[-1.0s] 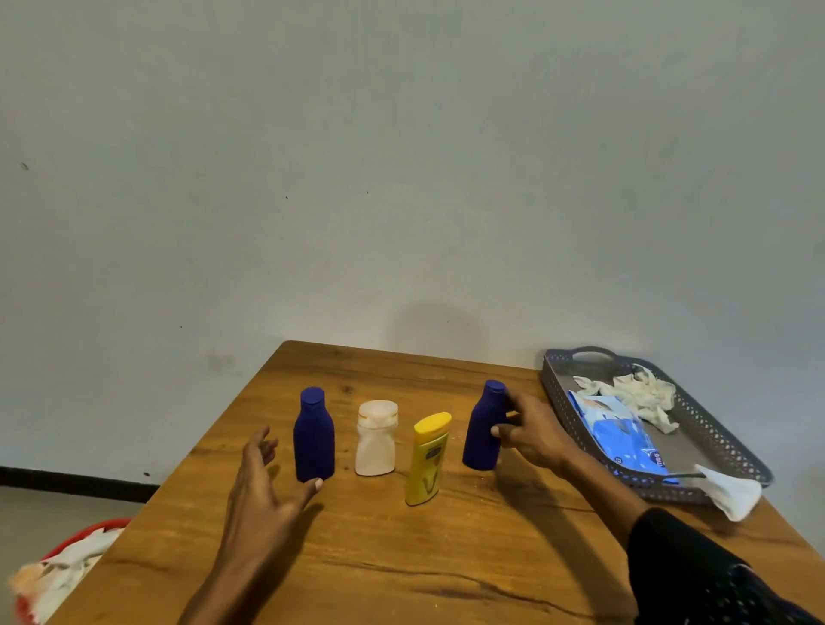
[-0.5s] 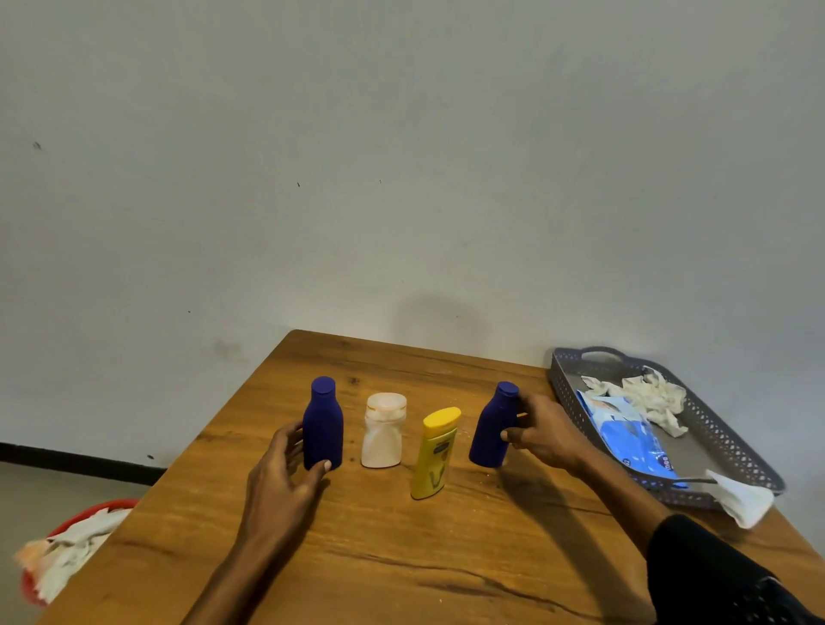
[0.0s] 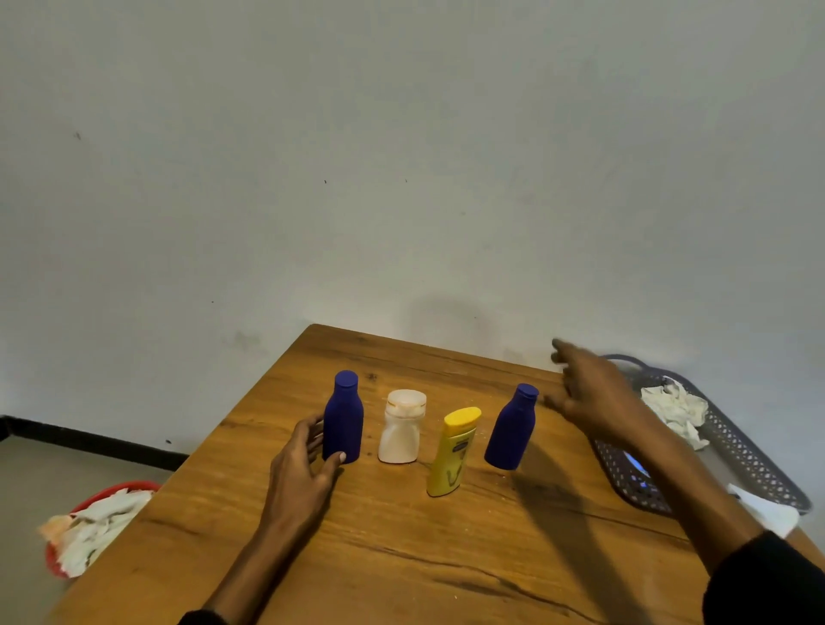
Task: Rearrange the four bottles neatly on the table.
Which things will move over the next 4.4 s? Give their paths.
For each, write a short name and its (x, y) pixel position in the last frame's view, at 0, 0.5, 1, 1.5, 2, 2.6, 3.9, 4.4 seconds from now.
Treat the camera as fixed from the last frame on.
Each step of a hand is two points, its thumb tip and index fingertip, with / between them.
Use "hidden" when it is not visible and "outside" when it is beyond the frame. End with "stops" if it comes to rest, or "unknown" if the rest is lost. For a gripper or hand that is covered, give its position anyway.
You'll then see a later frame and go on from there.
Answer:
dark blue bottle: (343, 420) (340, 418) (341, 368) stops
white plastic bottle: (402, 427) (402, 427) (402, 427) (402, 427) (402, 427) (390, 411) (379, 372) (379, 372)
yellow lotion bottle: (454, 452) (454, 452) (454, 452) (454, 452) (454, 452) (454, 452) (454, 452) (428, 406)
left hand: (342, 456)/(322, 410) (332, 446)/(327, 415) (326, 437)/(310, 402) (329, 435)/(328, 410) (330, 444)/(336, 437) (330, 443)/(335, 438) (332, 445)/(337, 434) (331, 445)/(337, 442)
right hand: (539, 399)/(551, 337) (331, 401)/(317, 357) (341, 353)/(337, 335) (334, 345)/(333, 324) (355, 334)/(359, 311) (390, 403)/(386, 377) (440, 404)/(423, 376) (431, 396)/(431, 373)

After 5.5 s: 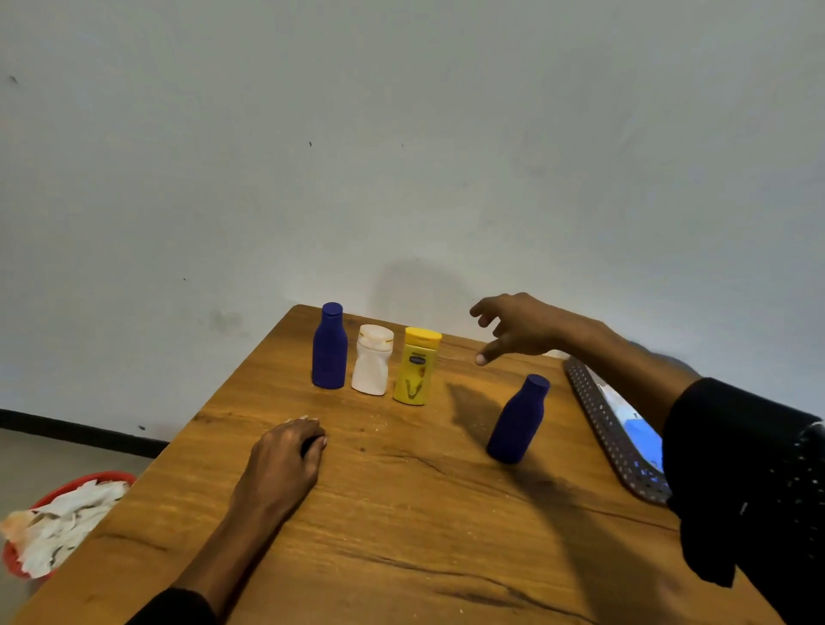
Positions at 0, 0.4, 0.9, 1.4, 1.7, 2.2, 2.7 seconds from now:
dark blue bottle: (518, 421) (514, 420) (455, 378) stops
right hand: (476, 359)/(472, 312) (516, 401)/(505, 378) (461, 367)/(456, 344) (456, 367)/(445, 326) (451, 367)/(441, 319) (455, 376)/(445, 318) (504, 366)/(518, 330)

